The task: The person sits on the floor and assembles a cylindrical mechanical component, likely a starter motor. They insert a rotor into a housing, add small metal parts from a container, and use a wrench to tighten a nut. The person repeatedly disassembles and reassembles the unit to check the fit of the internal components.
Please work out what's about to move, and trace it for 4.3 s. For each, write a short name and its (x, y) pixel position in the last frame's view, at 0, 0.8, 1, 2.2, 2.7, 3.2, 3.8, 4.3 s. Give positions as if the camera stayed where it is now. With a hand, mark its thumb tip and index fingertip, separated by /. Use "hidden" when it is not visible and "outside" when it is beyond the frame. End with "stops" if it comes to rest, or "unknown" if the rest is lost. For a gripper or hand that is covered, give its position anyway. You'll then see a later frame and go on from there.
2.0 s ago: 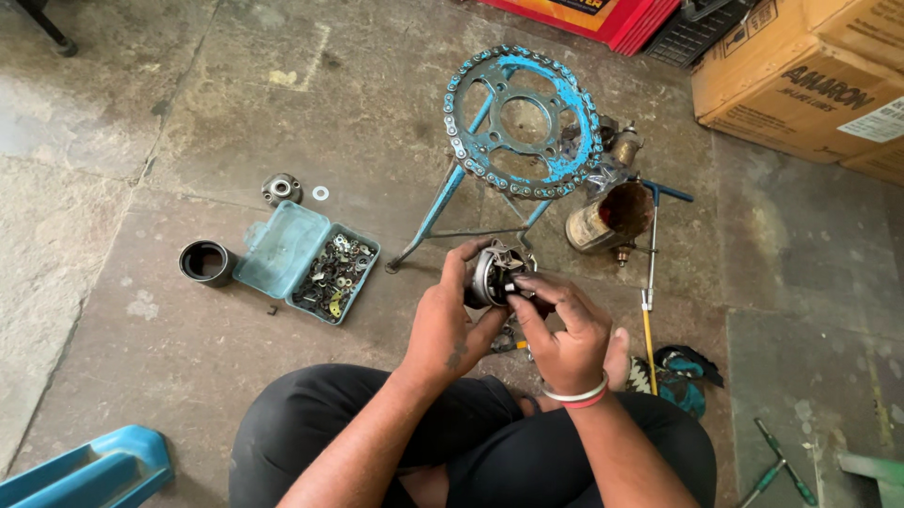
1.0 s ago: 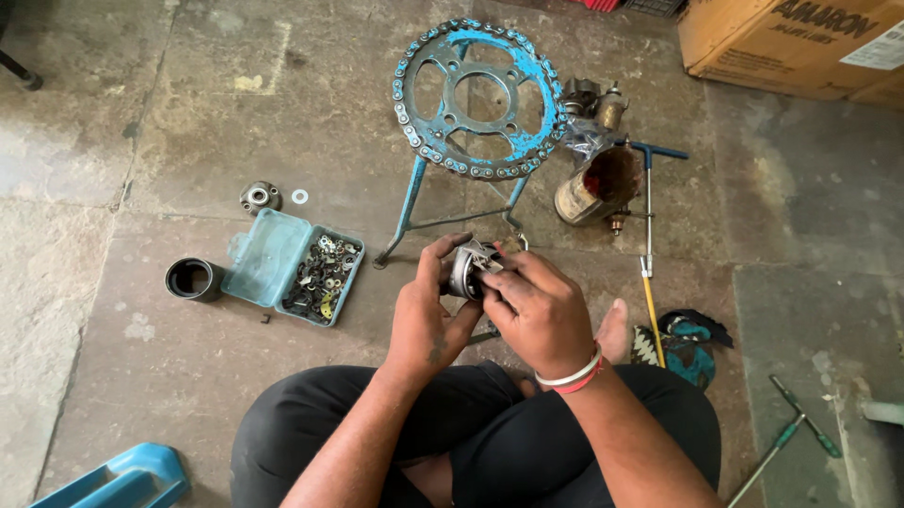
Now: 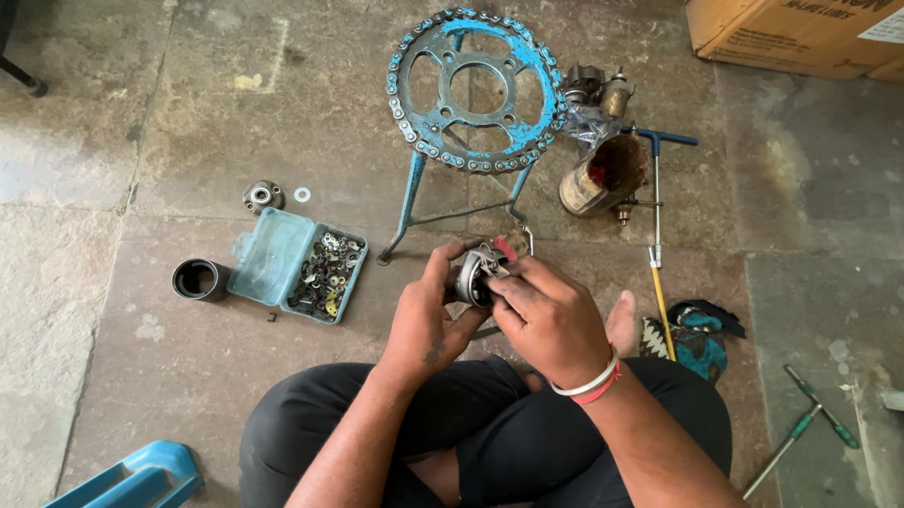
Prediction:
round metal motor end housing: (477, 275) (471, 269) (476, 272) (476, 256) (475, 258) (478, 257) (630, 198) (765, 184)
small metal spring clip: (490, 260) (467, 245) (469, 241) (450, 225) (449, 226) (456, 223) (618, 145) (780, 123)
left hand: (490, 309)/(470, 239) (482, 304)/(461, 236) (478, 310)/(465, 240) (481, 296)/(466, 260) (482, 298)/(467, 271) (485, 297)/(470, 266) (556, 294)/(549, 275) (596, 234)/(595, 202)
right hand: (499, 301)/(493, 281) (483, 318)/(485, 274) (482, 313)/(483, 273) (484, 290)/(486, 261) (480, 292)/(488, 263) (482, 294)/(488, 270) (612, 240)/(642, 217) (751, 224)/(774, 200)

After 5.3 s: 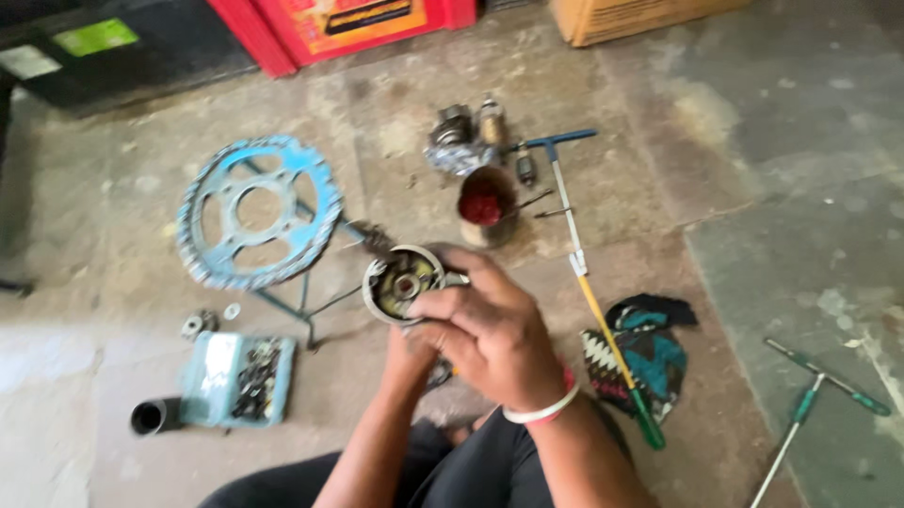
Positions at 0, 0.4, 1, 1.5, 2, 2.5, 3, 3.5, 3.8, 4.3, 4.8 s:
round metal motor end housing: (404, 285) (428, 262) (433, 249) (378, 316) (336, 362) (332, 356) (332, 352) (335, 351) (338, 353) (341, 353) (301, 369)
motor rotor with splined shaft: hidden (457, 359) (448, 362) (284, 409) (250, 405) (268, 400) (305, 383) (311, 382) (308, 382) (261, 397) (238, 403)
small metal spring clip: (370, 240) (411, 216) (416, 209) (345, 287) (303, 342) (303, 347) (298, 343) (302, 345) (307, 345) (313, 337) (275, 347)
left hand: (450, 307)/(451, 285) (451, 336)/(435, 313) (456, 360)/(451, 350) (251, 443)/(270, 363) (273, 430)/(229, 404) (286, 426)/(239, 402) (318, 414)/(277, 395) (325, 412)/(284, 392) (323, 412)/(282, 391) (289, 425)/(243, 386) (274, 422)/(232, 385)
right hand: (420, 323)/(427, 296) (433, 299)/(441, 275) (437, 289)/(448, 266) (397, 350)/(385, 328) (356, 388)/(339, 374) (353, 386)/(327, 376) (358, 389)/(326, 378) (356, 389)/(329, 375) (361, 389)/(331, 378) (360, 384)/(341, 369) (355, 379)/(343, 361)

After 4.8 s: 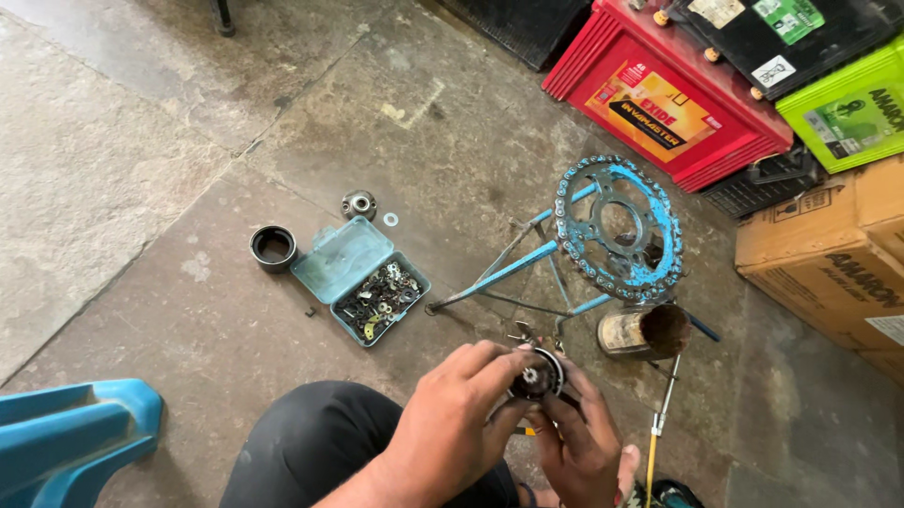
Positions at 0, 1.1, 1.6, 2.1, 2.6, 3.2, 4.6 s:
round metal motor end housing: (537, 374) (543, 378) (556, 398) (548, 395) (513, 389) (485, 372) (489, 378)
motor rotor with splined shaft: (531, 377) (532, 404) (545, 440) (537, 435) (513, 389) (511, 385) (487, 361)
left hand: (523, 411)/(533, 357) (524, 431)/(533, 378) (534, 487)/(539, 376) (523, 475)/(532, 374) (502, 393)/(507, 374) (523, 397)/(477, 347) (471, 343)/(502, 365)
right hand: (528, 406)/(542, 388) (586, 444)/(596, 370) (583, 468)/(567, 376) (572, 463)/(563, 378) (549, 413)/(560, 375) (540, 414)/(548, 392) (507, 402)/(510, 387)

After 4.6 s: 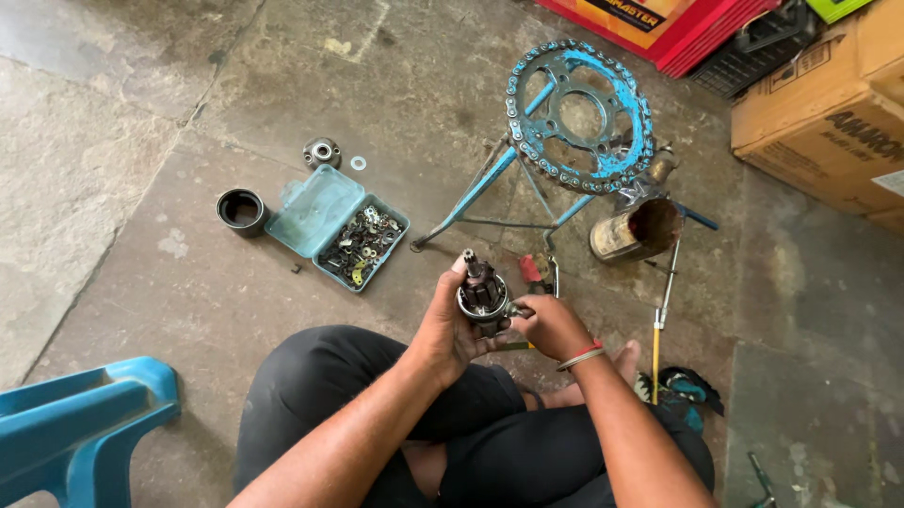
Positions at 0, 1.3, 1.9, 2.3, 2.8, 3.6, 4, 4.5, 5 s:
round metal motor end housing: (483, 301) (449, 336) (448, 339) (449, 320) (477, 342) (484, 345) (482, 335) (486, 333) (493, 337)
motor rotor with splined shaft: (479, 285) (477, 355) (474, 356) (472, 328) (512, 337) (517, 337) (520, 328) stops
left hand: (458, 269)/(495, 287) (446, 285)/(450, 308) (451, 293)/(464, 311) (449, 281)/(467, 298) (476, 298)/(499, 336) (478, 303)/(506, 343) (471, 295)/(500, 332) (477, 292)/(503, 320) (491, 297)/(512, 318)
right hand: (510, 322)/(513, 308) (475, 375)/(502, 344) (478, 354)/(487, 362) (545, 348)/(534, 314) (553, 340)/(572, 336) (563, 316)/(578, 345) (567, 307)/(583, 341) (561, 326)/(584, 352) (564, 320)/(584, 348)

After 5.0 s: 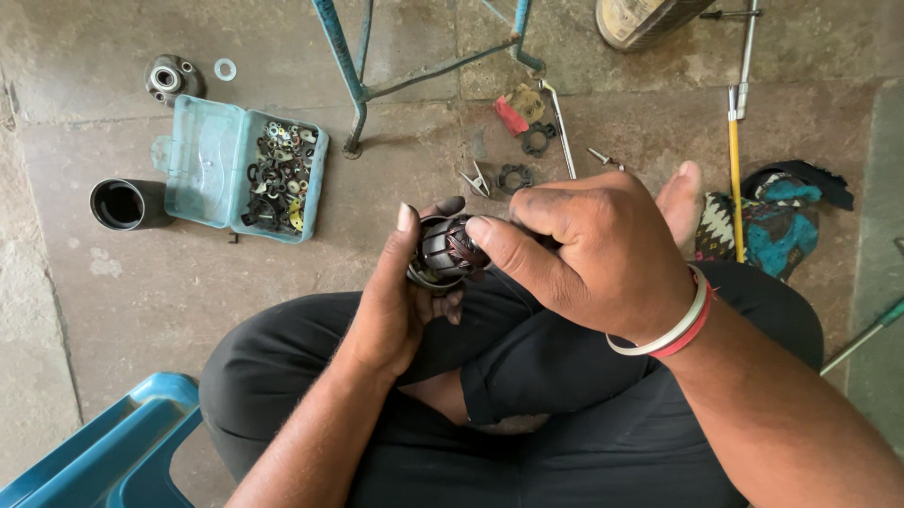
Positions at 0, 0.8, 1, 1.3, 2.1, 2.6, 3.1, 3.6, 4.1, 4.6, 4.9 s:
round metal motor end housing: (434, 255) (410, 216) (399, 218) (369, 211) (367, 216) (381, 221) (390, 241) (407, 224) (394, 206) (387, 217) (389, 217)
motor rotor with splined shaft: (451, 246) (396, 199) (373, 202) (371, 203) (392, 206) (404, 223) (416, 242) (432, 229) (396, 187) (396, 200) (420, 217)
silver ring wrench: (565, 141) (565, 141) (565, 141) (545, 179) hidden outside (381, 425) outside (490, 240) (471, 269) (486, 263)
left hand: (399, 215)/(462, 210) (362, 213)/(429, 190) (327, 216)/(408, 176) (366, 221)/(373, 170) (420, 232)/(364, 168) (433, 250)/(376, 170) (437, 276)/(387, 178) (454, 283)/(408, 176) (377, 211)/(396, 158) (337, 217)/(382, 163) (325, 213)/(391, 169)
right hand: (479, 235)/(537, 250) (560, 125)/(571, 127) (563, 161)/(571, 153) (582, 164)/(581, 173) (611, 363)/(563, 354) (599, 389)/(560, 385) (549, 377)/(517, 387) (557, 367)/(524, 386) (549, 233)/(535, 249) (495, 257)/(495, 244) (464, 255)/(453, 209)

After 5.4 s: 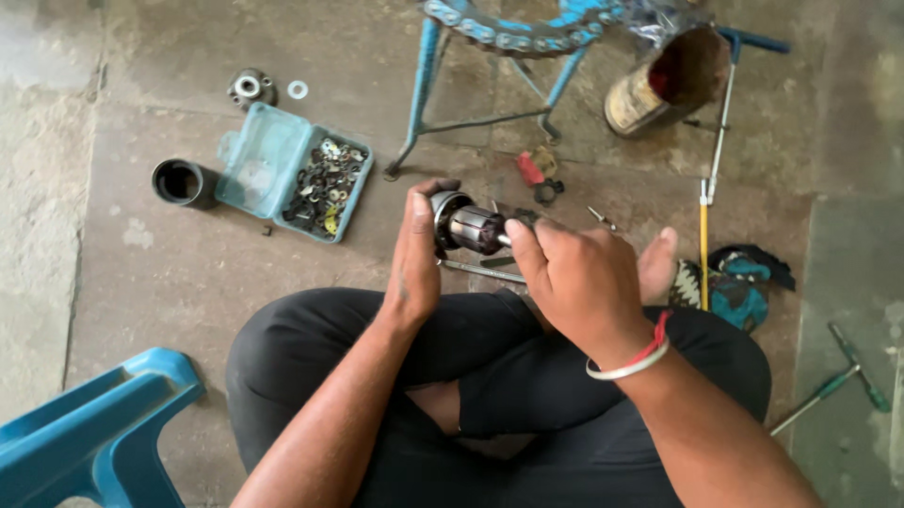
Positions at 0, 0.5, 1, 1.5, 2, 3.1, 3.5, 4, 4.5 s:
round metal motor end housing: (449, 220) (450, 225) (449, 227) (459, 235) (463, 232) (496, 289) (464, 256) (445, 248) (457, 257)
motor rotor with splined shaft: (477, 229) (481, 232) (476, 230) (485, 234) (491, 229) (463, 290) (428, 256) (423, 253) (457, 307)
small metal spring clip: hidden hidden hidden hidden hidden (504, 211) (504, 211) (532, 201) (577, 185)
left hand: (413, 200)/(451, 186) (415, 201)/(451, 192) (413, 198)/(455, 194) (433, 194)/(475, 211) (435, 195)/(480, 212) (416, 282)/(526, 270) (379, 268)/(487, 226) (363, 255)/(476, 217) (429, 359)/(479, 223)
right hand: (508, 230)/(538, 251) (510, 245)/(537, 250) (505, 245)/(529, 231) (507, 236)/(535, 234) (523, 232)/(540, 218) (577, 191)/(577, 183) (527, 204)/(532, 194) (498, 207)/(496, 196) (585, 204)/(576, 159)

